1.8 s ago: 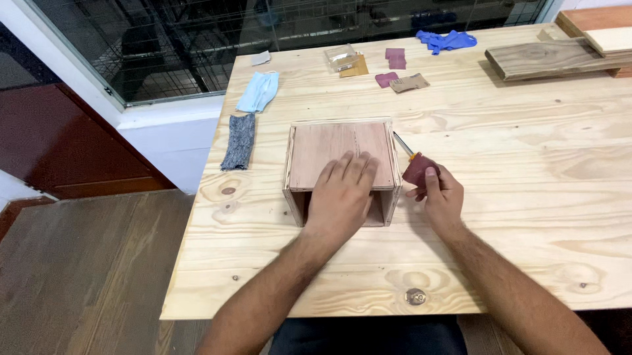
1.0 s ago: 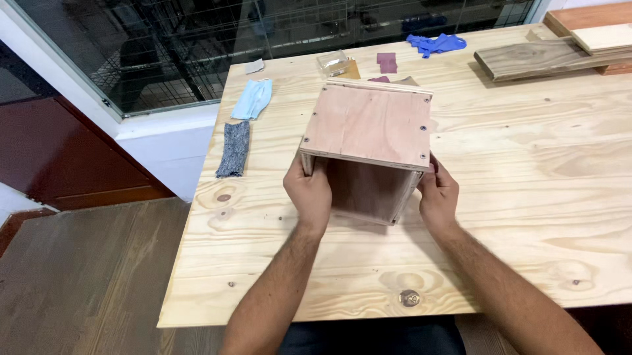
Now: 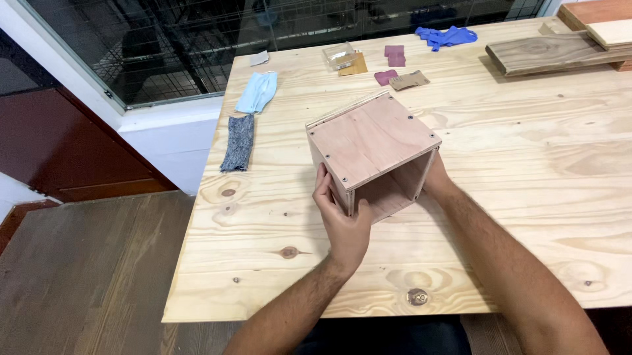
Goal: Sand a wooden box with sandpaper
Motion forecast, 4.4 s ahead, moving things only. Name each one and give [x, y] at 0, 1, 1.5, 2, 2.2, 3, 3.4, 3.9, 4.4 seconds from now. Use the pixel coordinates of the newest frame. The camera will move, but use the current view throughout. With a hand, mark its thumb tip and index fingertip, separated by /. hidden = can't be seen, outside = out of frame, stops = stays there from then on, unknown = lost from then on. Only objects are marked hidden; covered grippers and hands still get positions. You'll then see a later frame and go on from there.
folded maroon sandpaper: hidden [376, 193] [398, 148] [363, 171] [386, 147] [377, 154] [364, 168] [375, 173] [370, 155]
left hand: [362, 205]/[329, 174] [365, 205]/[324, 150] [339, 181]/[320, 153] [328, 174]/[320, 149] stops
right hand: [418, 134]/[410, 132] [380, 201]/[366, 180] [407, 155]/[396, 137] [375, 180]/[357, 164] [396, 152]/[382, 140] [384, 161]/[371, 146] [376, 177]/[359, 159] [385, 179]/[368, 165] [381, 162]/[363, 148]

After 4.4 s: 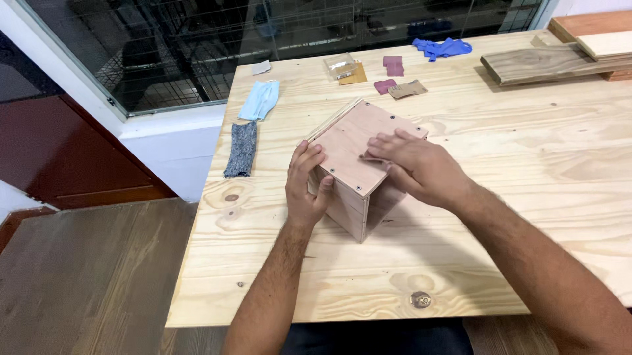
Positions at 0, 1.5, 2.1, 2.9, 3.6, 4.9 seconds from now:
folded maroon sandpaper: [373, 159] [390, 150] [352, 146] [319, 154] [318, 174] [380, 178]
left hand: [333, 178]/[324, 154] [333, 177]/[325, 154] [334, 179]/[325, 155] [335, 179]/[291, 136] [327, 172]/[299, 139] [324, 171]/[300, 139]
right hand: [383, 165]/[366, 152] [401, 156]/[393, 141] [363, 151]/[354, 140] [330, 158]/[315, 150] [327, 174]/[313, 172] [394, 186]/[374, 170]

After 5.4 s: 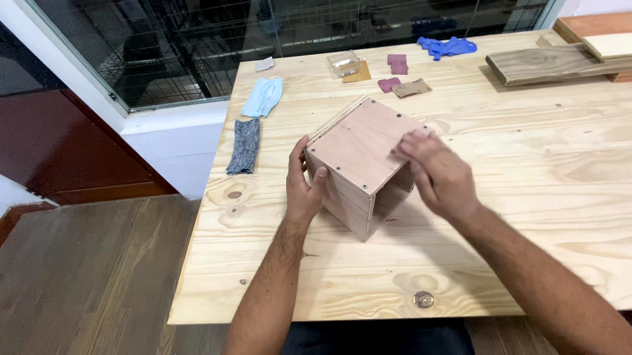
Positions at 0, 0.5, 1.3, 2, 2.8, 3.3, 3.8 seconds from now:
folded maroon sandpaper: [404, 151] [379, 190] [377, 126] [331, 147] [336, 119] [344, 128] [335, 155]
right hand: [411, 165]/[400, 146] [387, 201]/[370, 179] [390, 133]/[381, 120] [341, 152]/[325, 145] [344, 124]/[333, 116] [356, 135]/[339, 125] [346, 156]/[328, 153]

